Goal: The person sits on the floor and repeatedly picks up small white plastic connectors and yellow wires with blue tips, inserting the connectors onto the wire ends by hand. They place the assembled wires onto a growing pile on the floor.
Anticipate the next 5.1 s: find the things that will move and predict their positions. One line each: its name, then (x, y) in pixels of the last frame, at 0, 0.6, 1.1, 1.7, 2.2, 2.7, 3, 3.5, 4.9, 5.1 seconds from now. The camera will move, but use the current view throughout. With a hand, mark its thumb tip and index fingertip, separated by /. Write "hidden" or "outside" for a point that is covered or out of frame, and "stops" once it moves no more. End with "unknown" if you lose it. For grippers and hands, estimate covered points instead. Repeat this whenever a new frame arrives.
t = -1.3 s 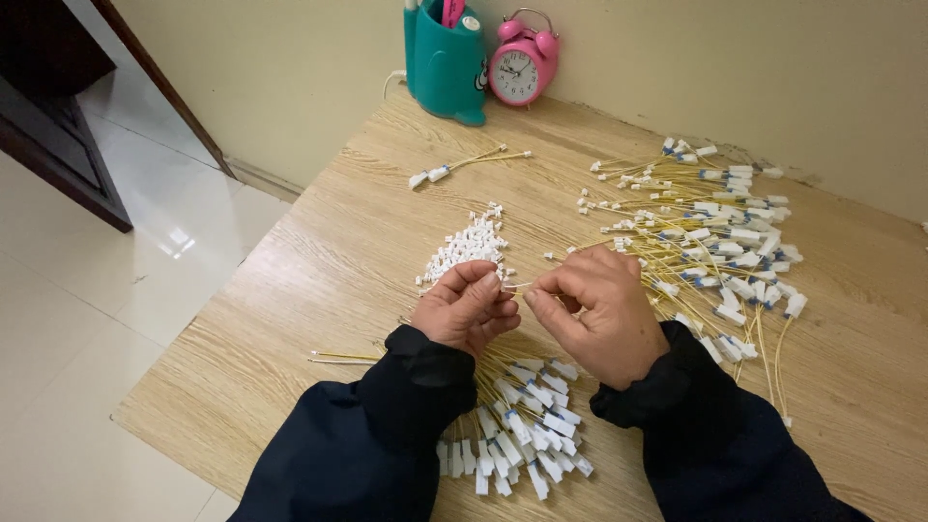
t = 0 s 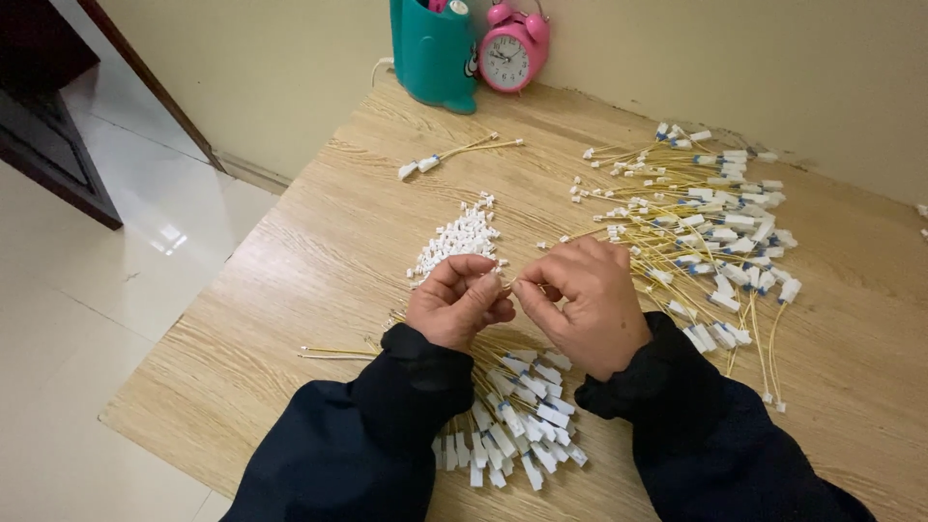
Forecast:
yellow wire with white connectors: (512, 287) (508, 284) (628, 257) hidden hidden hidden hidden hidden hidden hidden
yellow wire with blue-and-white plug: hidden hidden hidden (540, 336) (593, 303) (590, 335) (565, 329) (518, 329) (547, 293) (544, 292)
left hand: (497, 276)/(491, 265) (497, 273)/(493, 263) (507, 285)/(503, 268) (515, 357)/(510, 349) (518, 320)/(510, 288) (554, 333)/(555, 328) (473, 326)/(472, 335) (516, 344)/(512, 330) (489, 250)/(489, 251) (490, 254)/(487, 252)
right hand: (515, 280)/(528, 298) (513, 281)/(515, 291) (623, 255)/(629, 247) (563, 343)/(564, 333) (661, 319)/(660, 300) (631, 344)/(624, 328) (653, 342)/(647, 321) (520, 316)/(523, 331) (551, 290)/(548, 295) (552, 292)/(546, 296)

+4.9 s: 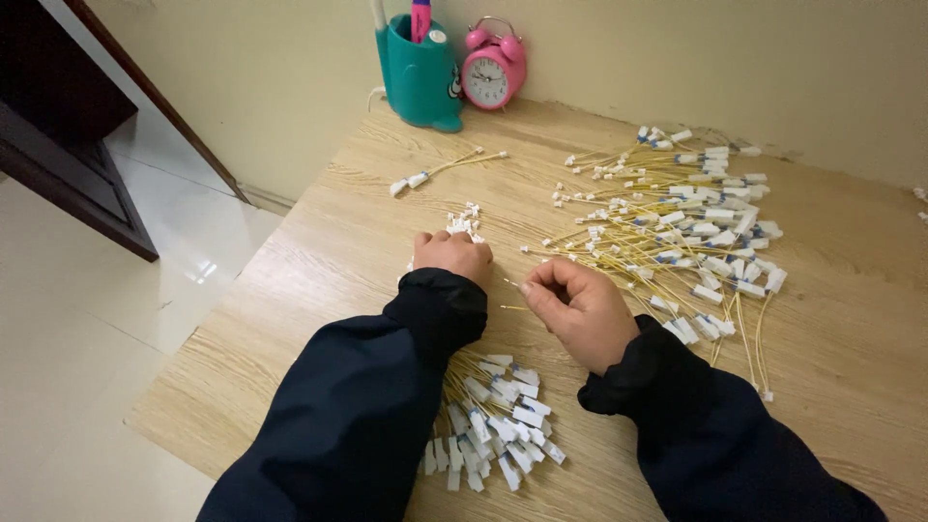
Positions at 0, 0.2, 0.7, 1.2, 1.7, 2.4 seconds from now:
yellow wire with blue-and-white plug: (522, 291) (519, 291) (512, 302) (506, 304) stops
left hand: (479, 258)/(480, 258) (481, 261)/(478, 259) (474, 267)/(475, 249) (487, 294)/(485, 278) (487, 294)/(488, 283) (487, 293)/(491, 284)
right hand: (525, 289)/(524, 294) (526, 290)/(522, 295) (511, 304)/(514, 305) (509, 305)/(512, 306) (512, 303)/(512, 308) (510, 298)/(511, 309)

